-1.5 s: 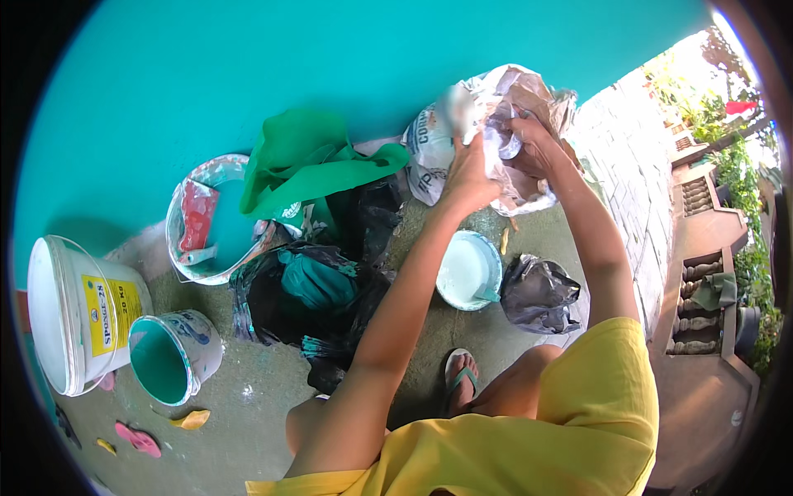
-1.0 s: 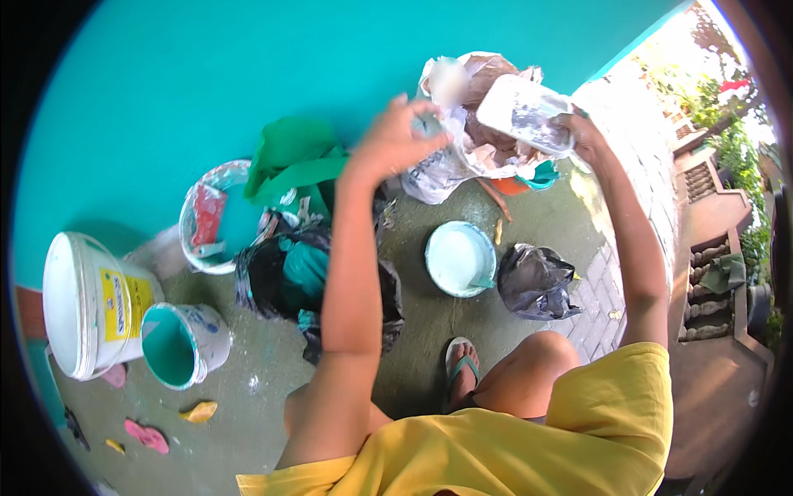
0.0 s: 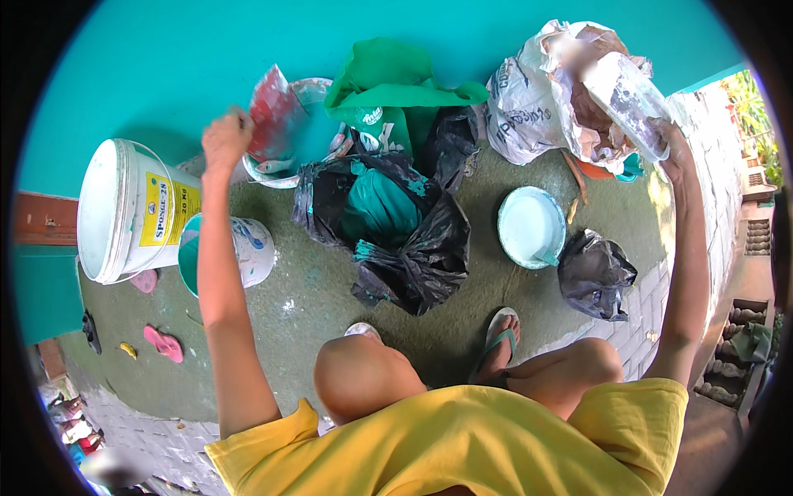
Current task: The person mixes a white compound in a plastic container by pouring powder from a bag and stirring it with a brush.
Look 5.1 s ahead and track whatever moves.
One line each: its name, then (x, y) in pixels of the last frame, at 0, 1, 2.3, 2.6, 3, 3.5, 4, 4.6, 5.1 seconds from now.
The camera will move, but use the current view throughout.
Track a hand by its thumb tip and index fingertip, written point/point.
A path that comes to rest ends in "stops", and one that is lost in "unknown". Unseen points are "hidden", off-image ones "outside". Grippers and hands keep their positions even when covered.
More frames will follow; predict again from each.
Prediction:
clear rectangular plastic container: (629, 104) (618, 93) (601, 230) (594, 232) (600, 237) (595, 234) (583, 222) (581, 223) (592, 233)
red plastic scraper: (274, 114) (255, 208) (331, 301) stops
left hand: (247, 118)/(239, 122) (228, 261)/(226, 249) (366, 351)/(333, 311) (441, 358)/(425, 318) (444, 366)/(426, 324) (432, 368)/(423, 323) (440, 366)/(422, 322) (437, 368)/(420, 324) (432, 370)/(420, 325)
right hand: (652, 119)/(647, 110) (645, 107)/(636, 103) (615, 234)/(618, 217) (609, 237)/(611, 220) (616, 242)/(619, 225) (613, 235)/(616, 218) (599, 224)/(600, 206) (596, 225)/(596, 204) (609, 232)/(612, 216)

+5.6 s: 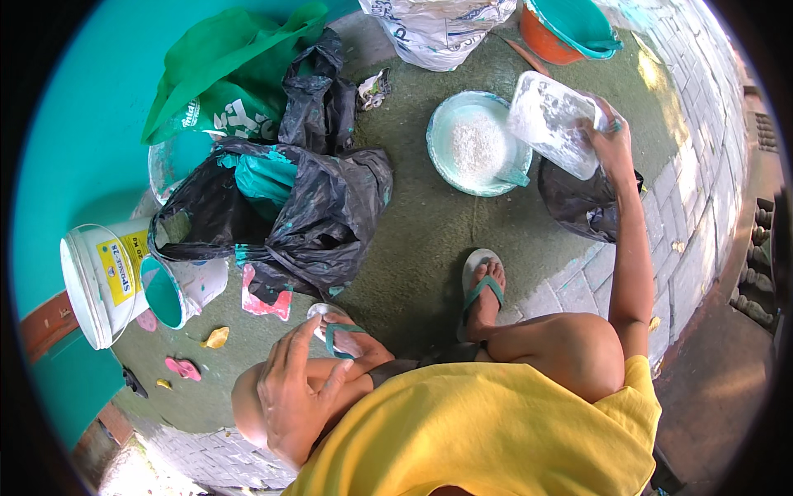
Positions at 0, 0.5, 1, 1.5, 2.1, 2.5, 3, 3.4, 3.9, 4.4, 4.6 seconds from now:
clear rectangular plastic container: (555, 124) (515, 128) (537, 137) (540, 125) (522, 84) (529, 88) stops
teal-stained putty knife: (514, 177) (514, 177) (514, 177) (514, 177) (514, 177) (514, 177) (504, 156) (532, 135) (492, 133) (511, 129) (517, 142)
left hand: (349, 367)/(314, 320) (345, 368)/(309, 321) (347, 371)/(310, 325) (345, 366)/(309, 320) (307, 346)/(282, 309) (436, 243)/(432, 223) (445, 181)/(449, 183) stops
right hand: (584, 121)/(582, 99) (545, 116)/(541, 90) (567, 130)/(562, 106) (566, 127)/(563, 108) (536, 86)/(545, 86) (521, 172)/(534, 189) (505, 154)/(516, 156) (529, 133)/(532, 132) (498, 131)/(499, 127) (511, 130)/(516, 127) (516, 136)/(521, 140)

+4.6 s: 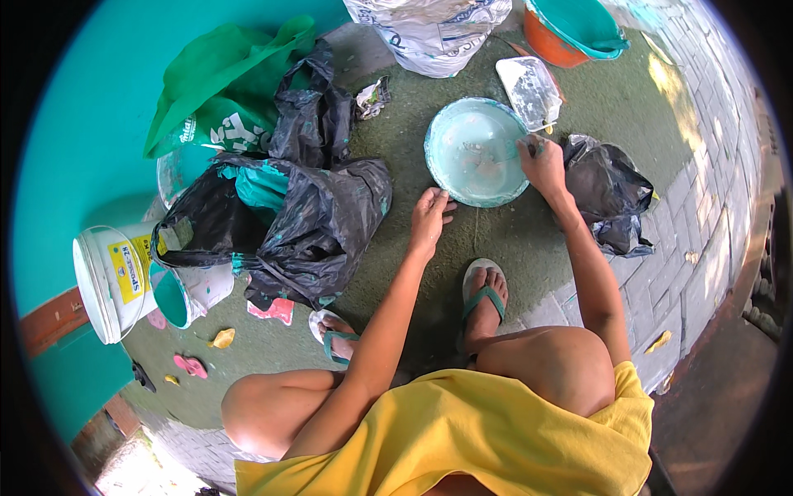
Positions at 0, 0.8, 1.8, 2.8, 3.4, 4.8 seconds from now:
teal-stained putty knife: (519, 149) (505, 130) (462, 165) (487, 183) (468, 143) (498, 135)
right hand: (519, 143)/(524, 147) (504, 130)/(508, 127) (467, 167)/(466, 162) (496, 191)/(494, 185) (470, 149)/(468, 142) (507, 141)/(504, 133)

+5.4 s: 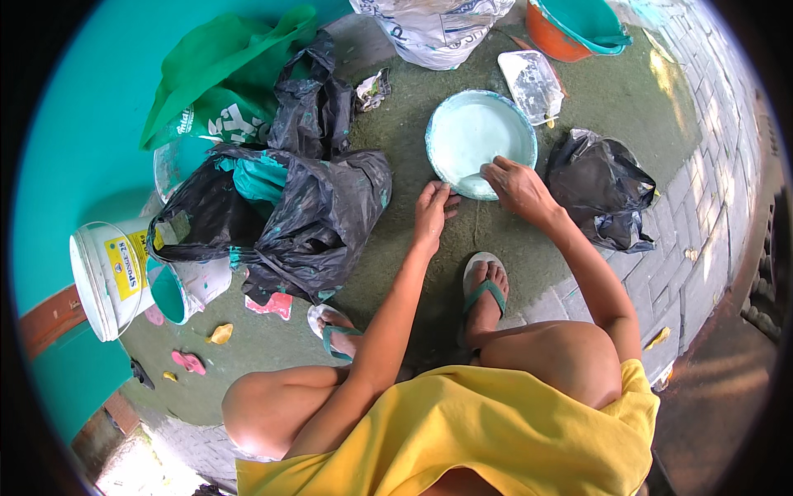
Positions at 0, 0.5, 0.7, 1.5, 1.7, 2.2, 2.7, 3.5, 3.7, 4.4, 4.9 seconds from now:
teal-stained putty knife: (482, 174) (496, 115) (503, 136) (487, 122) (484, 138) (504, 135) (494, 127) (462, 149) (468, 122) (482, 148) (471, 137)
right hand: (492, 177)/(487, 169) (500, 118)/(499, 113) (513, 136)/(514, 133) (496, 125)/(497, 120) (491, 141)/(491, 137) (507, 133)/(507, 131) (503, 127)/(505, 125) (469, 156)/(467, 151) (474, 126)/(473, 121) (489, 150)/(491, 149) (483, 143)/(480, 138)

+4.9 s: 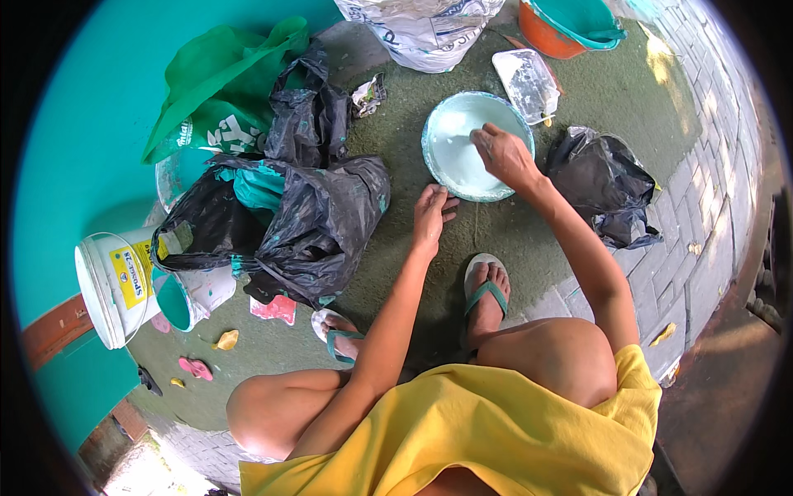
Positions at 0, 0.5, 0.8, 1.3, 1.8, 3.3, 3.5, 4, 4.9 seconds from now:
clear rectangular plastic container: (525, 84) (525, 84) (525, 84) (525, 84) (525, 84) (525, 84) (524, 91) (546, 66) (428, 110)
teal-stained putty knife: (468, 139) (469, 167) (465, 123) (497, 156) (495, 119) (472, 177) (471, 177) (475, 172) (487, 167)
left hand: (445, 187)/(450, 191) (444, 187)/(450, 191) (444, 186)/(450, 191) (445, 186)/(451, 191) (446, 185)/(451, 191) (528, 76)/(556, 79) (533, 67)/(546, 66) (524, 44)/(518, 29) (406, 117)/(374, 112)
right hand: (480, 144)/(477, 140) (475, 172)/(472, 165) (469, 128)/(468, 121) (506, 158)/(509, 158) (499, 126)/(496, 118) (484, 189)/(483, 182) (485, 190)/(485, 184) (491, 188)/(488, 181) (504, 176)/(506, 173)

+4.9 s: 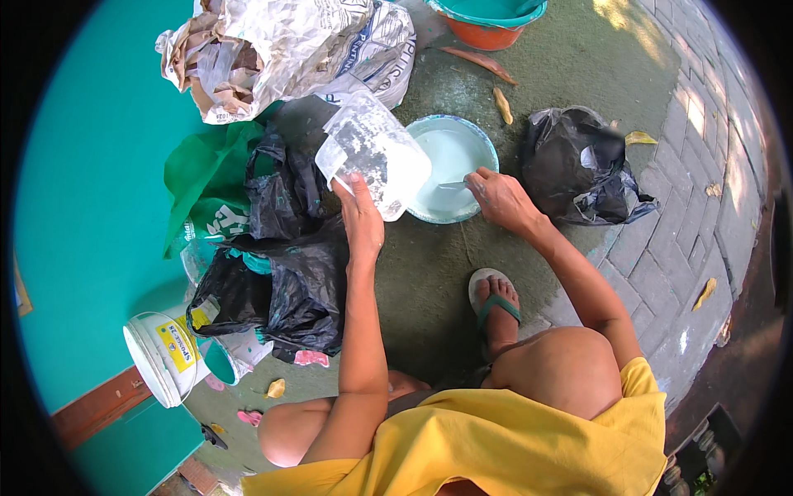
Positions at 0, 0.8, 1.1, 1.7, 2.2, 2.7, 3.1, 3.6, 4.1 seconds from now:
clear rectangular plastic container: (374, 156) (381, 142) (382, 141) (379, 152) (381, 144) (386, 142) (389, 135) (402, 125) (367, 163)
teal-stained putty knife: (456, 186) (458, 184) (458, 184) (459, 185) (472, 139) (473, 143) (472, 146) (473, 144) (439, 146)
left hand: (352, 173)/(335, 171) (367, 153)/(345, 152) (371, 152)/(348, 150) (370, 163)/(347, 161) (385, 161)/(353, 157) (380, 153)/(353, 148) (390, 147)/(362, 141) (405, 141)/(373, 136) (362, 177)/(332, 177)
right hand: (475, 189)/(476, 185) (474, 187)/(476, 185) (475, 187)/(476, 184) (476, 189)/(477, 187) (476, 146)/(478, 141) (479, 150)/(479, 145) (479, 151)/(478, 145) (478, 147)/(478, 142) (448, 153)/(447, 150)

